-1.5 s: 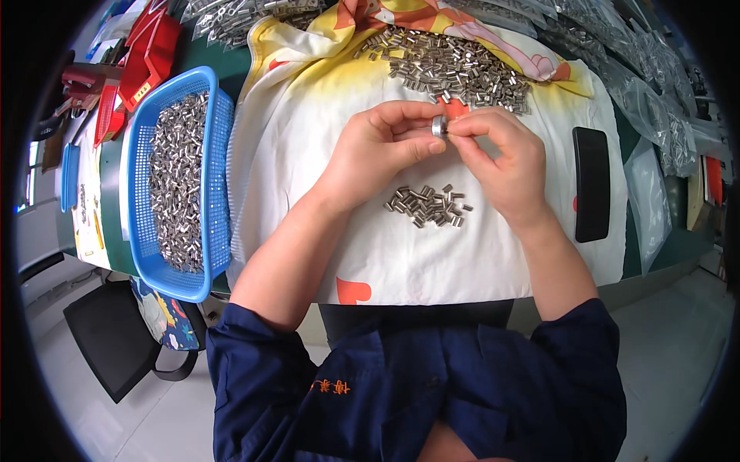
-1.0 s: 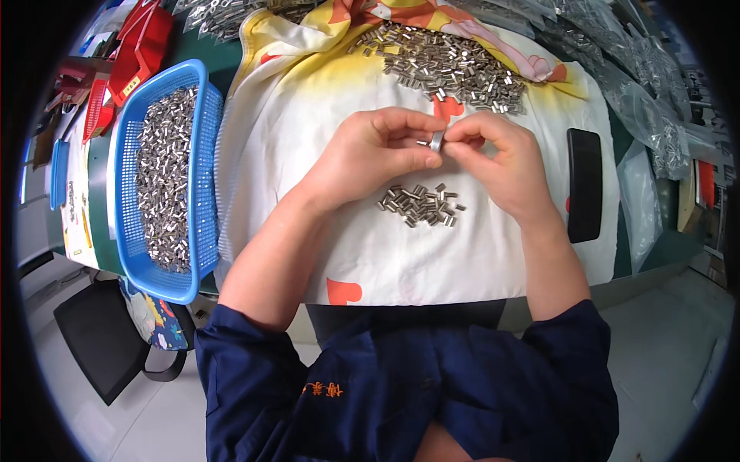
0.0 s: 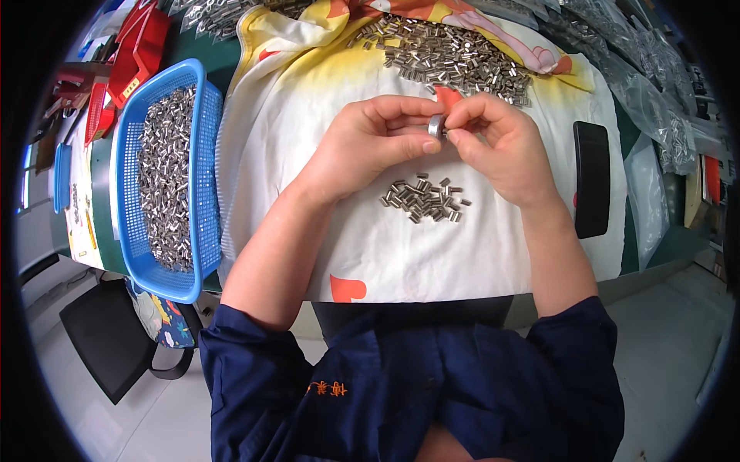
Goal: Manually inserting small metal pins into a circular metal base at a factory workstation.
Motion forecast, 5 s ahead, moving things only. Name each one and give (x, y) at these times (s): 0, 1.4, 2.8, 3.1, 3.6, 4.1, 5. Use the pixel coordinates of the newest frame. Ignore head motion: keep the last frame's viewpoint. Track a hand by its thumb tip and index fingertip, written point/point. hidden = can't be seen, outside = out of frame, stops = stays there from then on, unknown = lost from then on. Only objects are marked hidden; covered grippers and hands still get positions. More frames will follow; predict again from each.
round silver metal ring base: (436, 126) (432, 118) (433, 119) (434, 122) (452, 157) (445, 136) (437, 135)
small metal pin: hidden hidden (453, 119) (426, 124) hidden hidden hidden
left hand: (432, 143)/(437, 110) (429, 135)/(436, 100) (431, 134)/(434, 103) (433, 139)/(434, 108) (443, 173)/(454, 140) (440, 154)/(449, 124) (437, 150)/(439, 120)
right hand: (453, 133)/(452, 128) (452, 128)/(454, 120) (454, 123)/(457, 115) (451, 128)/(453, 119) (474, 111)/(473, 105) (455, 98)/(453, 95) (457, 140)/(458, 127)

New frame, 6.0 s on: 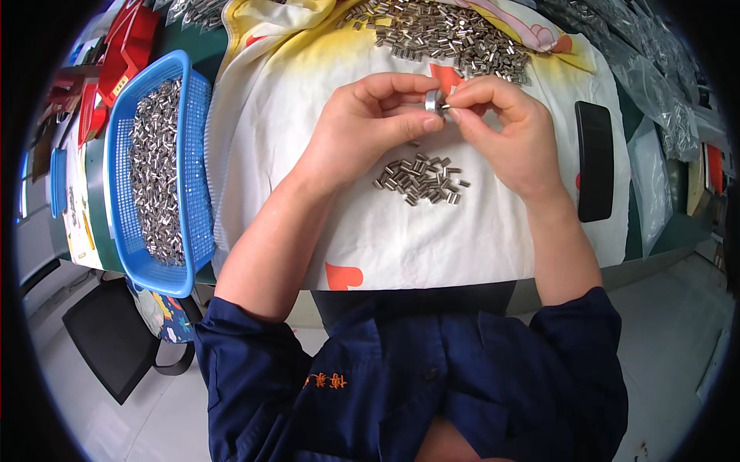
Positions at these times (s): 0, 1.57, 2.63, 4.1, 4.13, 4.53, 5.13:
round silver metal ring base: (435, 103) (436, 117) (412, 108) (436, 146) (435, 145) (439, 160) (422, 106)
left hand: (430, 118)/(431, 88) (436, 134)/(441, 104) (412, 124)/(418, 92) (431, 160)/(444, 134) (431, 160)/(445, 135) (434, 177)/(449, 149) (420, 122)/(426, 91)
right hand: (454, 110)/(454, 101) (458, 78)/(458, 76) (434, 119)/(437, 111) (465, 80)/(469, 81) (463, 81)/(467, 82) (460, 84)/(458, 80) (449, 111)/(443, 104)

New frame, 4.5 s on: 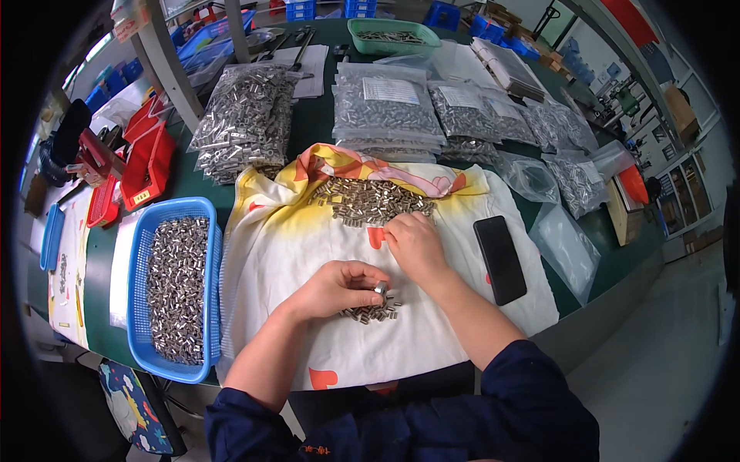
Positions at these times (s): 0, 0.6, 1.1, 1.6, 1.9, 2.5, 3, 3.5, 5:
round silver metal ring base: (380, 290) (365, 256) (364, 252) (365, 257) (368, 265) (374, 291) (355, 254) (341, 255) (375, 257)
left hand: (379, 302)/(387, 282) (364, 267)/(367, 245) (364, 264)/(365, 244) (365, 268)/(367, 250) (369, 274)/(375, 256) (370, 302)/(380, 283) (353, 265)/(354, 241) (346, 264)/(342, 246) (377, 268)/(378, 249)
right hand: (390, 235)/(389, 232) (382, 256)/(377, 253) (375, 259)/(376, 253) (381, 260)/(379, 254) (377, 266)/(377, 261) (394, 240)/(396, 237) (372, 258)/(372, 252) (359, 259)/(361, 256) (385, 261)/(386, 258)

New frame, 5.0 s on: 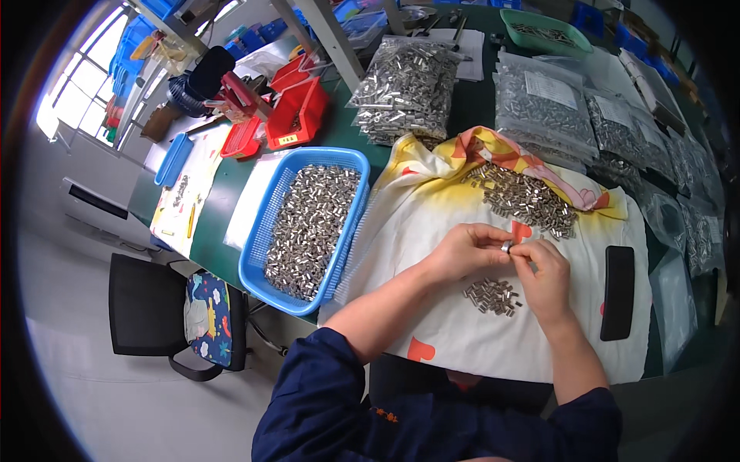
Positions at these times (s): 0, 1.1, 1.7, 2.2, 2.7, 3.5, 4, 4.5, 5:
round silver metal ring base: (508, 247) (505, 250) (505, 248) (510, 278) (506, 254) (504, 244) (507, 269) (501, 237) (504, 241)
small metal pin: hidden hidden hidden hidden (520, 227) (509, 248) hidden hidden hidden
small metal pin: hidden hidden hidden hidden hidden hidden hidden (523, 228) (508, 245)
left hand: (507, 258)/(512, 240) (504, 260)/(511, 242) (505, 258)/(511, 241) (504, 288)/(514, 271) (502, 264)/(511, 247) (503, 254)/(508, 233) (501, 280)/(512, 259) (499, 248)/(507, 227) (500, 252)/(508, 232)
right hand: (517, 254)/(518, 251) (515, 255)/(514, 251) (510, 251)/(512, 249) (549, 220)/(546, 211) (531, 225)/(531, 222) (514, 252)/(514, 245) (531, 238)/(530, 233) (526, 234)/(526, 231) (513, 250)/(514, 243)

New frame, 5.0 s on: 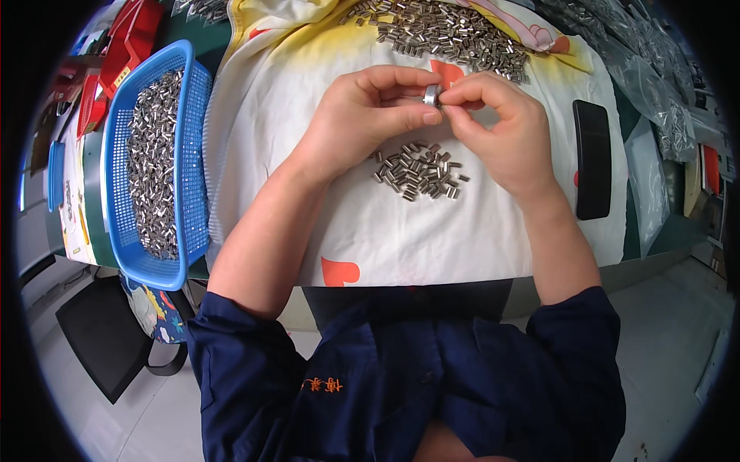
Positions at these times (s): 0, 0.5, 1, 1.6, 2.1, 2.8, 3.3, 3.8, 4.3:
round silver metal ring base: (431, 97) (443, 121) (439, 110) (440, 101) (446, 111) (456, 165) (432, 95) (436, 99) (447, 122)
small metal pin: (439, 102) (426, 121) hidden hidden hidden hidden hidden hidden hidden
small metal pin: hidden hidden (477, 73) (448, 105) hidden hidden hidden hidden hidden
small metal pin: hidden hidden hidden hidden hidden hidden (470, 86) (444, 101) (432, 122)
left hand: (429, 114)/(436, 83) (439, 143)/(448, 110) (436, 130)/(444, 99) (439, 115)/(441, 88) (443, 126)/(446, 97) (443, 187)/(457, 157) (431, 114)/(437, 84) (436, 119)/(439, 85) (444, 138)/(449, 106)
right hand: (449, 108)/(450, 98) (472, 99)/(474, 88) (483, 80)/(487, 77) (453, 115)/(454, 106) (463, 105)/(459, 97) (487, 74)/(488, 68) (478, 94)/(477, 88) (455, 108)/(454, 102) (481, 93)/(479, 80)

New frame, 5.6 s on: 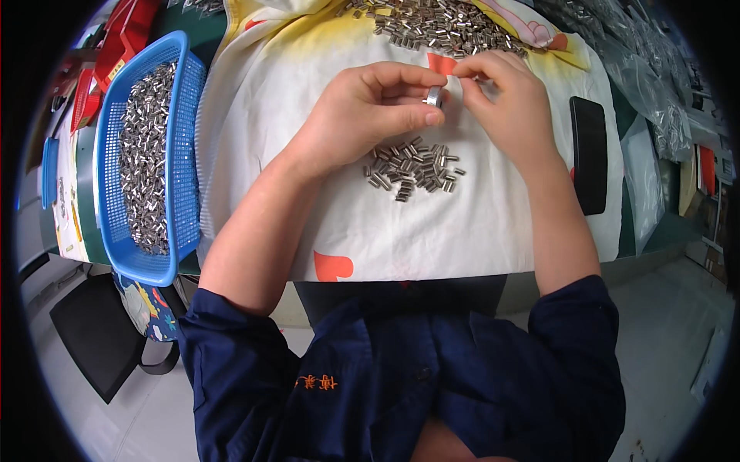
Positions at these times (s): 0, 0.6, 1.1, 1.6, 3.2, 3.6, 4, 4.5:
round silver metal ring base: (435, 97) (436, 98) (450, 136) (432, 91) (430, 88) (432, 88) (436, 96) (452, 137)
small metal pin: hidden hidden (478, 80) (450, 90) hidden hidden hidden hidden
small metal pin: hidden hidden hidden hidden (460, 70) (442, 93) (425, 98) hidden
left hand: (435, 118)/(440, 87) (438, 114)/(435, 87) (440, 154)/(454, 123) (434, 109)/(438, 75) (432, 112)/(440, 82) (433, 104)/(436, 74) (438, 111)/(438, 84) (440, 160)/(456, 130)
right hand: (470, 84)/(463, 75) (452, 106)/(453, 97) (490, 74)/(492, 68) (462, 92)/(455, 85) (464, 79)/(462, 74) (454, 100)/(451, 91) (457, 107)/(459, 98) (465, 50)/(455, 45)

